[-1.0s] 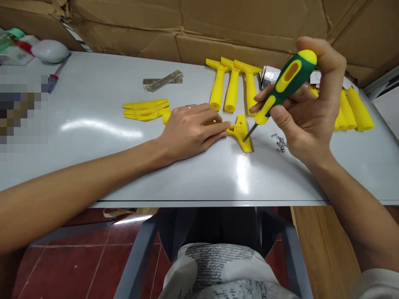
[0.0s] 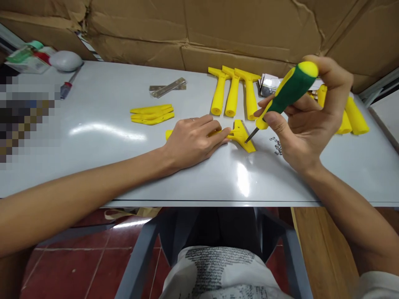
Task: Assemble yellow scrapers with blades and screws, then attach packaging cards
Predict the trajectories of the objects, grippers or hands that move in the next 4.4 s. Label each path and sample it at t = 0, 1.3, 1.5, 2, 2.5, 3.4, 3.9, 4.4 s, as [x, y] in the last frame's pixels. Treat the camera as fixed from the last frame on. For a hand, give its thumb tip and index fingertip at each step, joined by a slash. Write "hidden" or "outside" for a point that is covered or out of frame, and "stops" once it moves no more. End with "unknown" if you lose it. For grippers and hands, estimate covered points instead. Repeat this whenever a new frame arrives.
green and yellow screwdriver: [282, 98] [286, 121] stops
small metal screw: hidden hidden hidden [271, 138] [267, 135] [265, 118] [247, 127] hidden
left hand: [229, 138]/[227, 133] [231, 143]/[229, 136] [233, 144]/[229, 137] [233, 148]/[232, 139] [233, 146]/[229, 137] [229, 139]/[235, 131] [228, 132]/[233, 129] [228, 137]/[233, 134]
right hand: [257, 113]/[300, 59] [286, 140]/[282, 145] [285, 139]/[280, 145] [277, 139]/[274, 142] [269, 130]/[267, 132] [266, 120]/[267, 117] [250, 125]/[247, 129] [242, 126]/[253, 108]

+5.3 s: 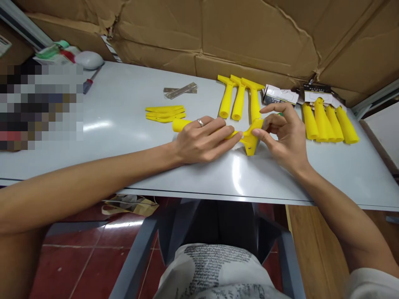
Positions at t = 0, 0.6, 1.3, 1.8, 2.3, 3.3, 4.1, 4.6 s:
green and yellow screwdriver: [267, 123] [267, 123] [267, 123] [267, 123] [267, 123] [267, 123] [267, 123] [310, 92]
yellow scraper with blade: [227, 134] [225, 135] [217, 140] [217, 149] [220, 144] [224, 135] [209, 144] [218, 143]
left hand: [230, 138]/[241, 138] [227, 133]/[252, 130] [234, 133]/[232, 129] [241, 152]/[237, 142] [242, 146]/[238, 143] [234, 140]/[229, 147] [225, 141]/[224, 151] [236, 145]/[229, 159]
right hand: [247, 131]/[258, 117] [245, 132]/[261, 115] [275, 135]/[272, 137] [247, 136]/[249, 137] [247, 136]/[250, 136] [242, 140]/[247, 134] [274, 129]/[280, 113] [300, 96]/[346, 40]

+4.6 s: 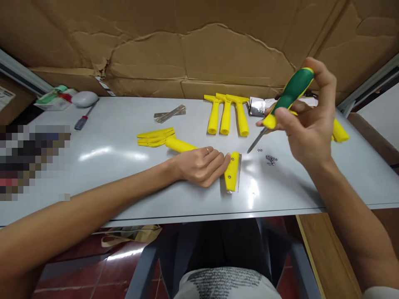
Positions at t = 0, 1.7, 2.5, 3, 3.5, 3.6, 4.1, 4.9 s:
green and yellow screwdriver: [284, 103] hidden [241, 117] [244, 121] [245, 124] [249, 124] [249, 116] [241, 121]
yellow scraper with blade: [209, 159] [215, 149] [212, 150] stops
left hand: [226, 159]/[222, 173] [230, 149]/[231, 146] [228, 150]/[229, 145] stops

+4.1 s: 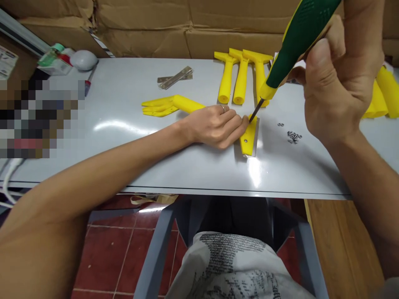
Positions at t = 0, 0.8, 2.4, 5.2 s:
green and yellow screwdriver: [292, 48] [288, 48] [304, 54] [328, 50]
left hand: [243, 119]/[242, 117] [243, 121]/[242, 119] [242, 122]/[245, 120] [248, 129]/[245, 121]
right hand: [315, 55]/outside [314, 76]/outside [285, 126]/outside [307, 66]/outside

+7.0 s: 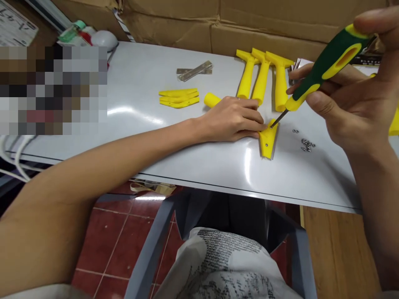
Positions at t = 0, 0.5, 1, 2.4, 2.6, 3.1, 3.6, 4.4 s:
green and yellow screwdriver: [318, 73] [326, 75] [348, 66] [331, 68] [329, 67] [334, 67] [328, 69] [328, 71]
right hand: [296, 126]/[371, 20] [286, 129]/[373, 21] [317, 83]/[374, 45] [310, 109]/[385, 11] [313, 108]/[394, 9] [316, 104]/outside [307, 114]/[387, 9] [291, 126]/[366, 33]

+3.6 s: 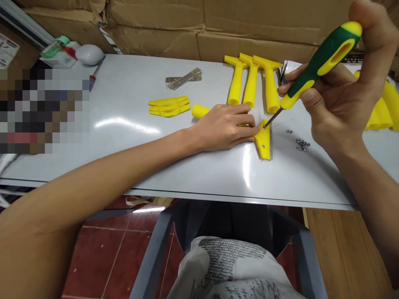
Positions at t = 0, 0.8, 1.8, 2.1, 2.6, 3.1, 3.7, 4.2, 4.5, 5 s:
green and yellow screwdriver: [313, 71] [313, 73] [322, 71] [316, 75] [315, 76] [313, 76] [313, 75] [312, 75] [310, 78] [311, 72]
left hand: [257, 140]/[255, 131] [256, 138]/[257, 132] [254, 134]/[257, 132] [254, 134]/[258, 132] [254, 132]/[258, 131] [252, 130]/[257, 132] [251, 128]/[261, 132] [254, 132]/[258, 134] [257, 135]/[253, 136] [255, 138]/[256, 135]
right hand: [297, 116]/[362, 13] [283, 129]/[345, 36] [319, 105]/[387, 21] [305, 102]/[351, 19] [309, 105]/[353, 20] [293, 117]/[336, 31] [296, 115]/[322, 32] [290, 104]/[326, 35] [306, 98]/[361, 27] [305, 119]/[374, 19]

